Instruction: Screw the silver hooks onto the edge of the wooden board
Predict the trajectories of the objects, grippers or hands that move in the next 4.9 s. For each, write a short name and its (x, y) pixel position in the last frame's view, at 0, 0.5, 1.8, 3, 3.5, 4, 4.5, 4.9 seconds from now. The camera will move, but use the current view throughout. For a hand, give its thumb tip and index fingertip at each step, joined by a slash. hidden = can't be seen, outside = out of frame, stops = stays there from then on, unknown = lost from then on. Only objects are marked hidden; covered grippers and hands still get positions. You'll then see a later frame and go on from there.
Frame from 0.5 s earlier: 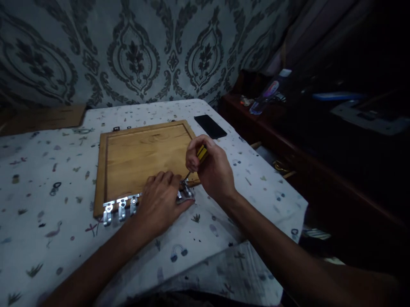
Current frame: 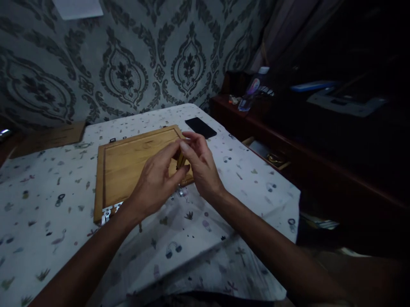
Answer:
yellow-handled screwdriver: (181, 160) (179, 155) hidden hidden hidden (188, 159) (186, 157) (192, 160)
left hand: (186, 164)/(192, 149) (182, 158)/(188, 150) (191, 137)/(182, 157) (181, 142)/(177, 165) (193, 144)/(183, 167) (191, 141)/(193, 152) (188, 144)/(190, 145) (191, 147)/(193, 147)
right hand: (183, 142)/(186, 134) (181, 195)/(186, 197) (179, 192)/(186, 202) (181, 191)/(184, 200) (183, 194)/(183, 199) stops

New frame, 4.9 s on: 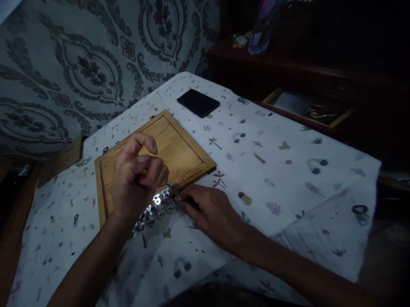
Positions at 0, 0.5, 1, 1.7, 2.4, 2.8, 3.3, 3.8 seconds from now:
yellow-handled screwdriver: (157, 177) (140, 178) (150, 178) (150, 179) (156, 181) (153, 168) (152, 173) (152, 178)
left hand: (154, 156)/(152, 158) (121, 150)/(118, 152) (127, 148)/(133, 155) (144, 160)/(144, 155) (144, 156)/(140, 149) (153, 151)/(150, 148) (176, 153)/(169, 154) (138, 157)/(133, 157)

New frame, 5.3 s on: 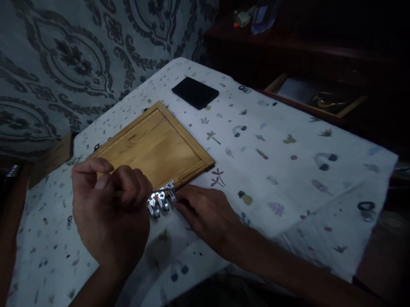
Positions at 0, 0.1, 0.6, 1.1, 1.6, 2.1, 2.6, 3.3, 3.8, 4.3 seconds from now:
yellow-handled screwdriver: (131, 194) (131, 193) (148, 174) (140, 176) (139, 179) (144, 177) (141, 179) (137, 183) (131, 184) (127, 186)
left hand: (117, 170)/(108, 175) (118, 171)/(110, 172) (153, 155)/(146, 157) (134, 149)/(124, 158) (127, 155)/(114, 158) (138, 154)/(125, 157) (171, 157)/(156, 165) (140, 149)/(137, 157) (164, 157)/(155, 157) (104, 155)/(99, 161)

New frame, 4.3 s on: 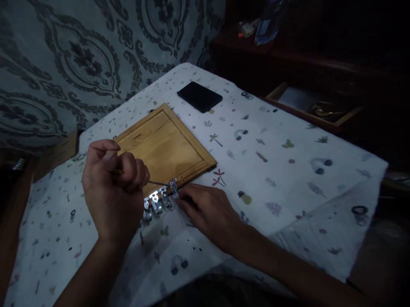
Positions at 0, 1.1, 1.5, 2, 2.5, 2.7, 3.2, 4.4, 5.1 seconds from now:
yellow-handled screwdriver: (138, 178) (131, 182) (150, 178) (141, 166) (137, 178) (141, 176) (140, 171) (153, 171) (112, 175)
left hand: (119, 150)/(116, 154) (142, 173)/(146, 172) (145, 157)/(149, 165) (150, 151)/(150, 161) (140, 153)/(132, 162) (139, 156)/(137, 163) (152, 155)/(150, 160) (145, 139)/(144, 147) (108, 142)/(90, 151)

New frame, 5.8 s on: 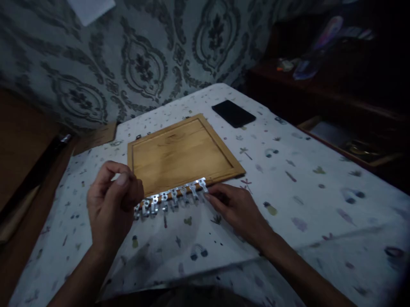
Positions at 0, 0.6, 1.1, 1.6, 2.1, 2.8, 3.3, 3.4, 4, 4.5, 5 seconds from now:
yellow-handled screwdriver: (123, 190) (109, 158) (105, 150) (99, 158) (117, 160) (161, 182) (163, 176) (163, 175) (165, 170) (167, 167) (166, 166)
silver hook rail: (170, 199) (170, 199) (170, 199) (170, 199) (170, 199) (167, 201) (180, 200) (180, 200) (178, 202) (179, 204) (184, 207)
left hand: (131, 173)/(132, 182) (101, 163)/(100, 161) (114, 149)/(111, 145) (112, 147)/(109, 143) (121, 158)/(124, 158) (180, 184)/(181, 182) (199, 181)/(198, 186) (200, 179)/(202, 185) (200, 176)/(209, 182) (199, 179)/(209, 183) (198, 184)/(210, 182)
right hand: (208, 195)/(206, 198) (192, 190)/(193, 191) (143, 196)/(143, 204) (144, 197)/(145, 204) (152, 187)/(145, 182) (205, 212)/(204, 215) (223, 195)/(222, 200) (221, 193)/(220, 198) (216, 191)/(218, 195) stops

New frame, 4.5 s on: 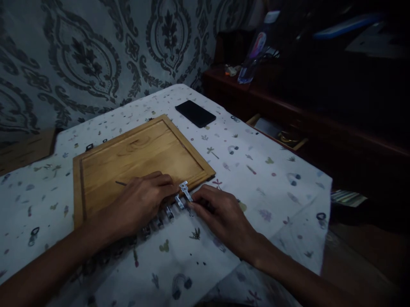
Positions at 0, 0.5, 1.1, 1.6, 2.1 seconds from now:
silver hook rail: (152, 222) (158, 217) (167, 213) (178, 200) (180, 199)
left hand: (168, 192)/(181, 192) (168, 197)/(181, 191) (165, 200)/(179, 196) stops
right hand: (190, 201)/(193, 209) (190, 201)/(193, 207) (191, 202)/(190, 196) (190, 201)/(190, 205) (190, 200)/(191, 206)

